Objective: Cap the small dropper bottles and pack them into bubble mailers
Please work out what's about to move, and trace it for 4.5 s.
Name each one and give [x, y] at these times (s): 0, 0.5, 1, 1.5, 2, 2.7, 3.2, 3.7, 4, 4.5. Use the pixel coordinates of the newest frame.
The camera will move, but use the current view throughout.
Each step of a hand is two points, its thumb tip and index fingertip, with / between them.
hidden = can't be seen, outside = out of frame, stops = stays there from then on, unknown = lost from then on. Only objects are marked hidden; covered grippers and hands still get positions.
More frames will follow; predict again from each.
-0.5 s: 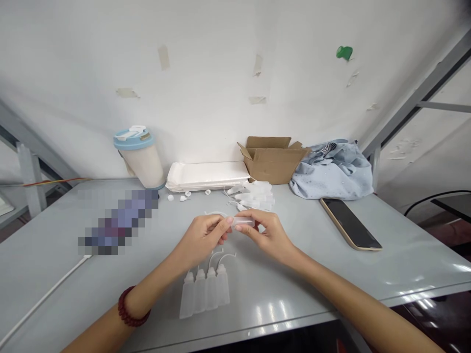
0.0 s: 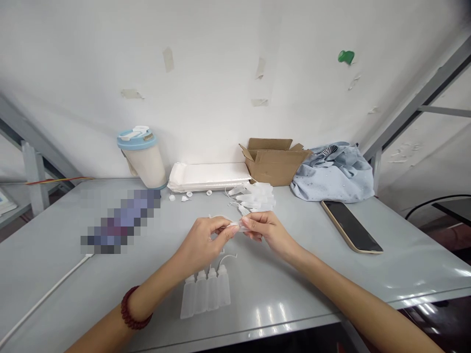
small translucent dropper bottle: [241, 226] [242, 225] [243, 204] [240, 205] [231, 224] stops
small translucent dropper bottle: [224, 286] [224, 286] [224, 286] [224, 286] [224, 286] [225, 286] [227, 282] [237, 235] [241, 223] [241, 224]
small white cap: [184, 198] [184, 198] [188, 202] [190, 204] [207, 215] [222, 214] [225, 216] [224, 212] [226, 215] [230, 217]
left hand: [236, 225]/[231, 244] [235, 224]/[232, 239] [186, 203]/[194, 201] [187, 206]/[195, 206] [209, 217]/[211, 215] [227, 218]/[226, 212] [233, 220]/[232, 214] [227, 214]/[227, 211] [228, 216]/[228, 213] [231, 217]/[233, 215]
right hand: [242, 217]/[248, 236] [242, 213]/[252, 234] [247, 207]/[240, 194] [242, 209]/[243, 207] [238, 227]/[239, 229] [228, 285]/[253, 287] [224, 281]/[251, 280] [237, 241]/[251, 248] [238, 229]/[248, 237] [235, 236]/[239, 242]

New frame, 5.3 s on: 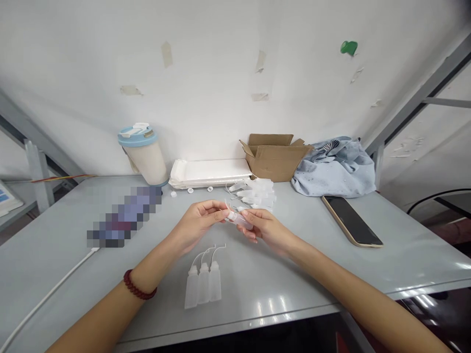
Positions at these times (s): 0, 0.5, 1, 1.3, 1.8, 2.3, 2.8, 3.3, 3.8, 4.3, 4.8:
small white cap: [230, 215] [234, 218] [237, 221] [238, 223] [232, 218] hidden hidden hidden hidden hidden [232, 221]
left hand: [230, 211]/[232, 211] [237, 219]/[238, 222] [240, 224]/[245, 222] [240, 222]/[239, 231] [236, 221]/[237, 225] [237, 216]/[232, 235] [234, 210]/[231, 232] [237, 217]/[235, 224] [236, 221]/[235, 226] [238, 217]/[233, 236] [236, 222]/[232, 240]
right hand: [241, 210]/[239, 229] [241, 208]/[236, 217] [241, 206]/[238, 216] [243, 205]/[237, 216] [239, 218]/[237, 221] [241, 214]/[239, 220] [241, 212]/[239, 219] [242, 210]/[242, 221] [242, 207]/[255, 224] [242, 208]/[253, 225] [241, 209]/[245, 235]

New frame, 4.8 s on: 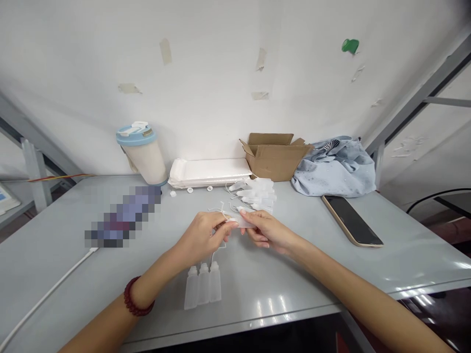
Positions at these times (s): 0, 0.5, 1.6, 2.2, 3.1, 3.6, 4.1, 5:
small translucent dropper bottle: [242, 222] [246, 210] [245, 209] [245, 209] [245, 209] hidden hidden hidden
small translucent dropper bottle: [215, 282] [215, 282] [215, 282] [224, 257] [230, 233] [237, 218] [239, 217] [242, 216]
small white cap: [173, 193] [173, 193] [192, 200] [215, 216] [223, 221] [227, 216] [229, 216] [231, 216]
left hand: [236, 222]/[232, 240] [199, 202]/[199, 204] [195, 200]/[198, 198] [221, 211]/[215, 220] [226, 220]/[228, 218] [231, 215]/[229, 214] [233, 213]/[228, 228] [232, 213]/[227, 229]
right hand: [241, 209]/[245, 236] [248, 200]/[246, 214] [223, 274]/[216, 261] [222, 278]/[224, 277] [237, 245]/[232, 245] [240, 214]/[243, 219] [241, 211]/[245, 217] [236, 219]/[237, 220]

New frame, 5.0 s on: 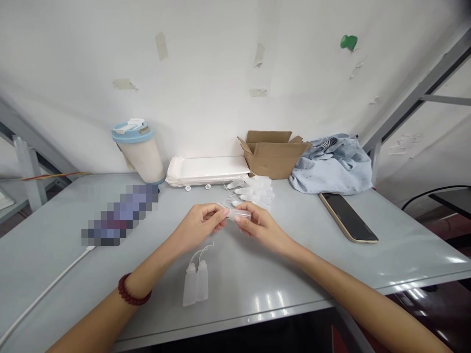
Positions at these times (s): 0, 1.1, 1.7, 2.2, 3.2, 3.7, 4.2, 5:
small translucent dropper bottle: [202, 282] [202, 282] [202, 282] [202, 282] [202, 282] [202, 282] [202, 282] [214, 252]
small white cap: [188, 188] [188, 188] [188, 188] [188, 188] hidden hidden hidden [184, 198]
left hand: [230, 211]/[225, 226] [232, 219]/[233, 225] [233, 216]/[226, 234] [233, 216]/[231, 228] [185, 197]/[194, 193] [187, 198]/[196, 194] [187, 198]/[197, 193] [186, 198]/[190, 195]
right hand: [234, 217]/[235, 217] [236, 213]/[238, 228] [237, 214]/[236, 228] [237, 210]/[247, 227] [236, 217]/[235, 213] unknown

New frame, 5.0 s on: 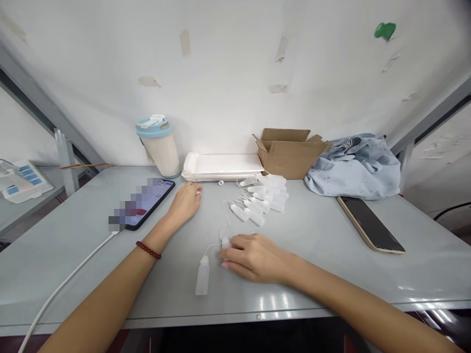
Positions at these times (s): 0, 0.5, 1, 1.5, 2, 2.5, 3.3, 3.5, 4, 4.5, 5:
small translucent dropper bottle: [226, 247] [238, 211] [246, 215] [249, 216] [252, 214] [251, 214] [252, 214] [252, 214] [252, 213] [251, 213] [245, 211]
small white cap: [199, 192] [224, 203] [236, 204] [240, 210] [246, 210] [244, 212] [245, 213] [246, 212] [245, 212] [246, 212] hidden
left hand: [200, 193]/[204, 191] [230, 205]/[230, 201] [238, 206]/[237, 210] [240, 209]/[239, 214] [244, 213]/[241, 213] [246, 209]/[241, 222] [248, 210]/[245, 224] [248, 214]/[244, 229] [247, 207]/[243, 229] [248, 208]/[243, 229] [245, 206]/[239, 214]
right hand: [226, 265]/[225, 260] [243, 225]/[235, 223] [252, 217]/[252, 216] [254, 213]/[255, 213] [253, 209]/[255, 209] [254, 209]/[255, 211] [254, 209]/[254, 209] [254, 208]/[254, 209] [254, 207]/[254, 208] [254, 207]/[253, 208] [249, 206]/[245, 209]

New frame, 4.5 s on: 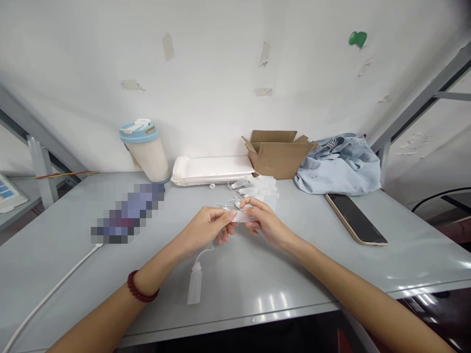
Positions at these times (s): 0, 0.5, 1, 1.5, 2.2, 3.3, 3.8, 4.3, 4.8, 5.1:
small translucent dropper bottle: [243, 216] [237, 214] [239, 212] [238, 211] [239, 213] [233, 213] [231, 215] [225, 217] [225, 217] hidden
small translucent dropper bottle: [194, 284] [194, 284] [194, 284] [194, 284] [194, 284] [194, 284] [194, 284] [196, 282] [219, 225] [227, 216]
small white cap: [212, 185] [212, 185] [212, 185] [212, 185] [212, 185] [212, 185] [211, 194] [210, 195] [207, 196] [221, 200]
left hand: [239, 210]/[234, 232] [235, 209]/[231, 217] [235, 210]/[231, 227] [235, 207]/[233, 226] [238, 218]/[231, 228] [218, 198]/[219, 186] [214, 197]/[215, 193] [209, 200]/[216, 201] [215, 198]/[213, 195] [222, 199]/[225, 199]
right hand: [245, 210]/[244, 210] [239, 209]/[236, 212] [242, 207]/[237, 209] [242, 207]/[236, 207] [241, 203]/[256, 218] [233, 217]/[225, 214] [242, 216]/[230, 219] [200, 327]/[190, 304] [227, 242]/[217, 243] [230, 235]/[222, 236]

